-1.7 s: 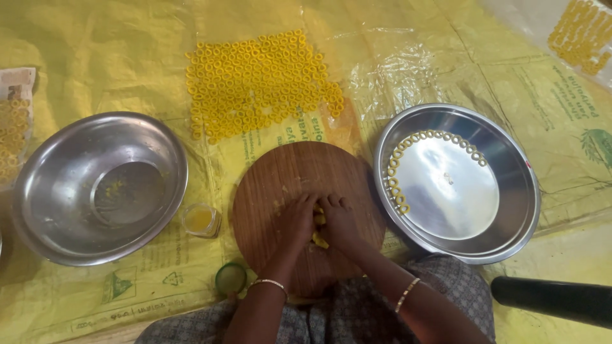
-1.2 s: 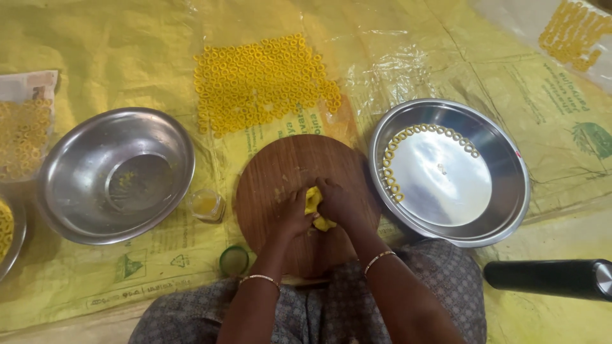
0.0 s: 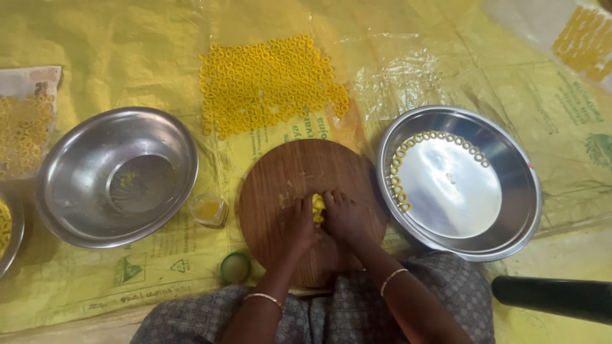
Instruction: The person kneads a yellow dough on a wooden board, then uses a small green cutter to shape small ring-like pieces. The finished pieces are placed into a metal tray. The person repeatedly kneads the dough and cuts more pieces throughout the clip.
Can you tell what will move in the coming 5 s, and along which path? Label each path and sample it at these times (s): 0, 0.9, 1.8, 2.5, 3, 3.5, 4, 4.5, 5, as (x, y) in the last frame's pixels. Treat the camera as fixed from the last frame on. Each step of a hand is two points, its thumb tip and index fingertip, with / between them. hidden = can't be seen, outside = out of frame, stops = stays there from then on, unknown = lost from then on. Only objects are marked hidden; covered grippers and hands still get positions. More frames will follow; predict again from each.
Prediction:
yellow dough lump: (318, 209) (331, 219) (320, 231) (317, 227) (318, 222) (316, 228) (315, 216) stops
left hand: (316, 232)/(312, 198) (321, 225)/(317, 212) (311, 195)/(315, 180) (307, 203)/(315, 182) (323, 231)/(316, 191) (311, 203)/(314, 184) (312, 226)/(315, 192) (307, 212)/(314, 189) (311, 235)/(311, 199)
right hand: (324, 216)/(326, 198) (347, 203)/(348, 197) (319, 198)/(319, 183) (319, 208)/(318, 188) (326, 228)/(325, 193) (318, 206)/(318, 183) (319, 229)/(323, 192) (321, 207)/(320, 187) (314, 236)/(318, 199)

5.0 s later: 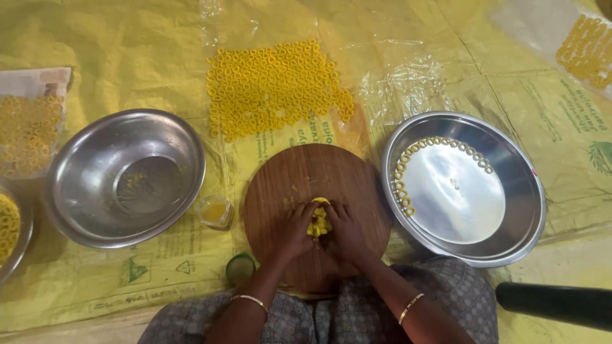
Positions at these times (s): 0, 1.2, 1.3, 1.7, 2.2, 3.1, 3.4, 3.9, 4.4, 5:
yellow dough lump: (318, 220) (329, 220) (329, 217) (326, 228) (333, 228) (329, 222) (330, 235) (330, 220) (334, 235) (323, 223)
left hand: (316, 238)/(316, 202) (315, 220)/(313, 205) (318, 223)/(316, 206) (320, 212)/(314, 208) (334, 214)/(329, 203) (333, 228)/(325, 198) (326, 200)/(325, 188) (333, 230)/(326, 196) (330, 214)/(325, 196) (326, 230)/(321, 199)
right hand: (319, 239)/(323, 202) (353, 207)/(353, 199) (334, 213)/(337, 202) (327, 224)/(329, 200) (333, 218)/(330, 202) (332, 236)/(327, 200) (331, 207)/(330, 192) (337, 238)/(329, 197) (332, 218)/(329, 194) (327, 236)/(327, 202)

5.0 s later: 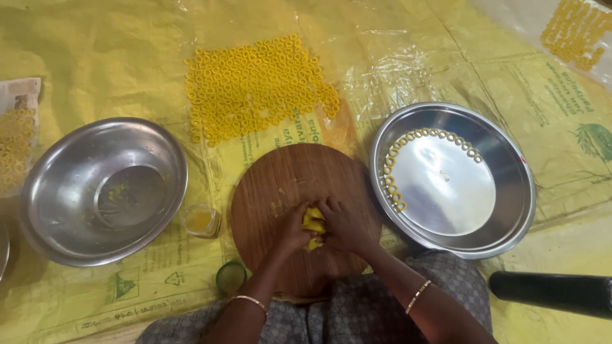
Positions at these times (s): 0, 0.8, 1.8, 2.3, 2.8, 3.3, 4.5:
yellow dough lump: (314, 226) (323, 214) (316, 233) (319, 232) (316, 226) stops
left hand: (317, 232)/(310, 200) (306, 237)/(316, 210) (312, 217)/(309, 203) (313, 220)/(304, 191) (315, 227)/(305, 198) (313, 234)/(304, 203) (307, 237)/(306, 206)
right hand: (318, 239)/(316, 205) (344, 228)/(329, 212) (312, 218)/(311, 199) (315, 213)/(312, 193) (317, 228)/(315, 198) (322, 232)/(316, 196) (332, 230)/(319, 208)

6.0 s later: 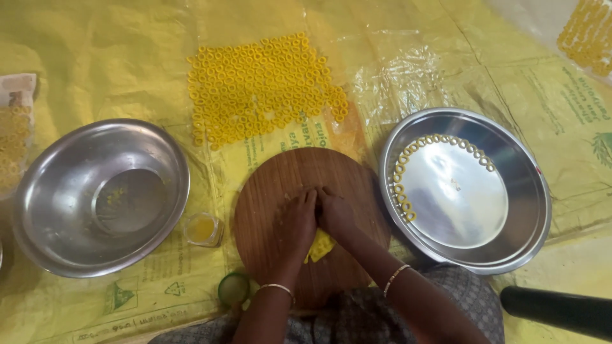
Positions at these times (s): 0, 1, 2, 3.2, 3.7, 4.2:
yellow dough lump: (320, 243) (314, 242) (314, 216) (327, 224) stops
left hand: (310, 208)/(312, 192) (306, 218)/(309, 194) (306, 216)/(301, 207) (322, 245)/(316, 232) (321, 254)/(308, 235) (322, 250)/(303, 235)
right hand: (317, 211)/(316, 191) (314, 216)/(316, 196) (316, 221)/(319, 205) (326, 216)/(330, 197) (319, 209)/(311, 190) (329, 235)/(327, 198)

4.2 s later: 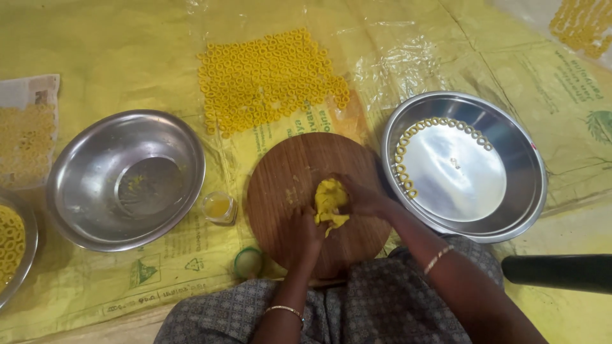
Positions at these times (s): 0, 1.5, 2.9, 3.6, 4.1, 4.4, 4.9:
yellow dough lump: (331, 202) (318, 199) (324, 209) (316, 201) (311, 191) (308, 176) (342, 217)
left hand: (331, 222)/(312, 210) (333, 216)/(313, 209) (295, 221)/(292, 216) (295, 215)/(294, 212) (296, 219)/(294, 215) (293, 214)/(293, 211) (294, 212)/(292, 209)
right hand: (337, 209)/(334, 175) (322, 193)/(312, 173) (324, 234)/(328, 195) (322, 214)/(317, 186) (317, 207)/(312, 181) (318, 181)/(311, 159) (373, 203)/(373, 196)

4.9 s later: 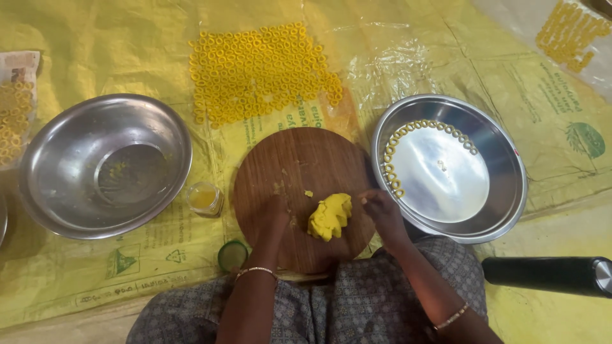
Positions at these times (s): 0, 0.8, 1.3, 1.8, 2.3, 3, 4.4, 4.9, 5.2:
yellow dough lump: (330, 216) (314, 213) (303, 201) (297, 165) (333, 205) (311, 221) (314, 209) (315, 206) (311, 191)
left hand: (282, 210)/(280, 207) (280, 209)/(278, 209) (283, 213)/(281, 208) (279, 210)/(279, 209) (279, 205)/(280, 210) (306, 205)/(299, 198) (303, 197)/(302, 176) (312, 214)/(308, 185) (301, 199)/(298, 179)
right hand: (362, 203)/(362, 197) (313, 195)/(307, 172) (305, 222)/(298, 195) (305, 172)/(298, 145) (346, 207)/(344, 207) (309, 206)/(311, 191) (311, 196)/(311, 175) (316, 214)/(316, 187) (316, 187)/(314, 171)

